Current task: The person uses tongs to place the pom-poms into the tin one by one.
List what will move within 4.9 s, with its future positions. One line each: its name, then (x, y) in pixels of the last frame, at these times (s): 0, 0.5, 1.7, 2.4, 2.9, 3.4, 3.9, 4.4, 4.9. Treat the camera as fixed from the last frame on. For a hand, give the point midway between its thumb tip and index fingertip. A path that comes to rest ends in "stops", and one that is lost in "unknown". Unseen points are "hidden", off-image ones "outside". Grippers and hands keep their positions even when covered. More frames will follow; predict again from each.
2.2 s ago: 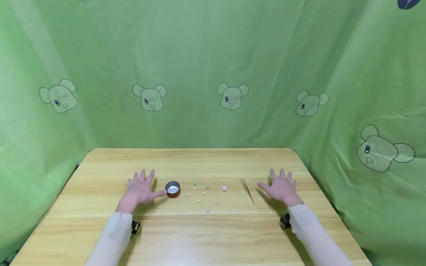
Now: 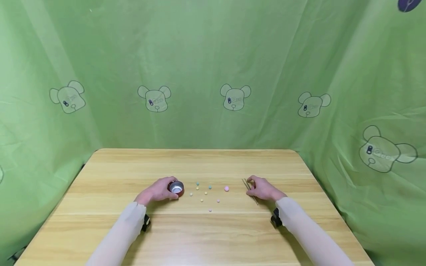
metal tweezers: (250, 191) (251, 190) (245, 186) (239, 186) stops
right hand: (257, 186) (257, 187) (253, 187) (247, 187) stops

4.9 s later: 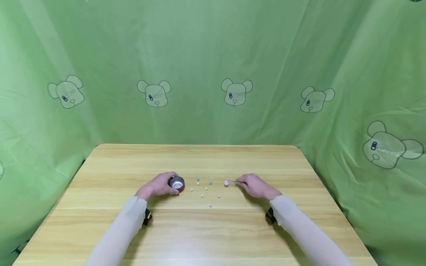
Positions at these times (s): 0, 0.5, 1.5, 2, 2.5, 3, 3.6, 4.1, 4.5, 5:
metal tweezers: (239, 182) (233, 178) (206, 173) (198, 175) (194, 178) (192, 180) (192, 180) (193, 180) (196, 178) (207, 177)
large pink pom-pom: (226, 183) (220, 179) (193, 174) (185, 177) (182, 181) (180, 183) stops
right hand: (246, 182) (242, 178) (215, 171) (207, 174) (203, 177) (202, 180) (201, 180) (203, 180) (207, 177) (215, 177)

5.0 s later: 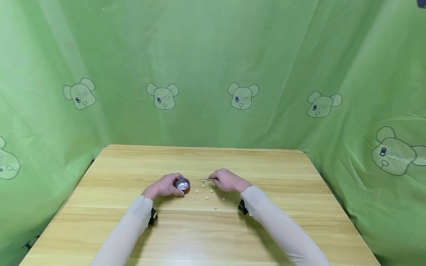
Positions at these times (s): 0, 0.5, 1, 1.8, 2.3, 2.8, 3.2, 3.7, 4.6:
metal tweezers: (212, 179) (221, 181) (225, 185) stops
right hand: (220, 179) (229, 182) (232, 185) stops

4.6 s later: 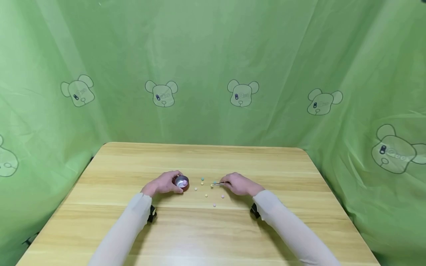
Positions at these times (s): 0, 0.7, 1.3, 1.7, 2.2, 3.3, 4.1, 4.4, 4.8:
metal tweezers: (224, 183) (218, 179) (207, 176) (200, 177) (197, 179) (197, 180) (211, 180) (218, 181) (231, 187)
small yellow pom-pom: (212, 185) (206, 181) (196, 177) (189, 178) (185, 181) (185, 185) hidden hidden hidden
right hand: (232, 183) (226, 179) (217, 175) (211, 175) (206, 179) (206, 180) (220, 180) (227, 182) (238, 186)

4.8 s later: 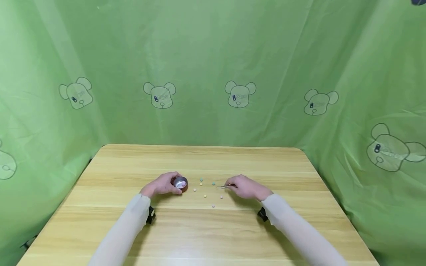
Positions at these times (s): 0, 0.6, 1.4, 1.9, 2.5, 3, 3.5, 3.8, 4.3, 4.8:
metal tweezers: (230, 187) (233, 191) (233, 192) (234, 193) (233, 192) (230, 188) (227, 185) (223, 183) (215, 180) (205, 178)
small pink pom-pom: (221, 197) (221, 197) (221, 197) (222, 196) (222, 194) (219, 191) (215, 187) (211, 185) (203, 182) (193, 180)
right hand: (236, 186) (241, 191) (241, 194) (242, 194) (241, 191) (239, 189) (235, 184) (231, 182) (223, 179) (215, 176)

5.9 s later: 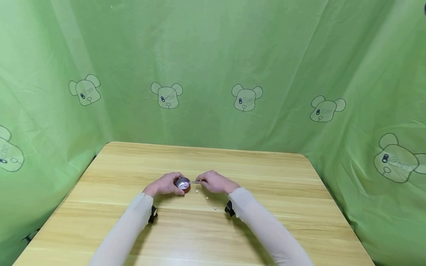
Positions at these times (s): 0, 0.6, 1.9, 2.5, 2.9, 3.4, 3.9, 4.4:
metal tweezers: (198, 183) (197, 183) (197, 182) (212, 182) (218, 184) (227, 191) (229, 197) (228, 201)
right hand: (208, 181) (207, 182) (206, 181) (219, 183) (227, 185) (234, 191) (239, 197) (238, 202)

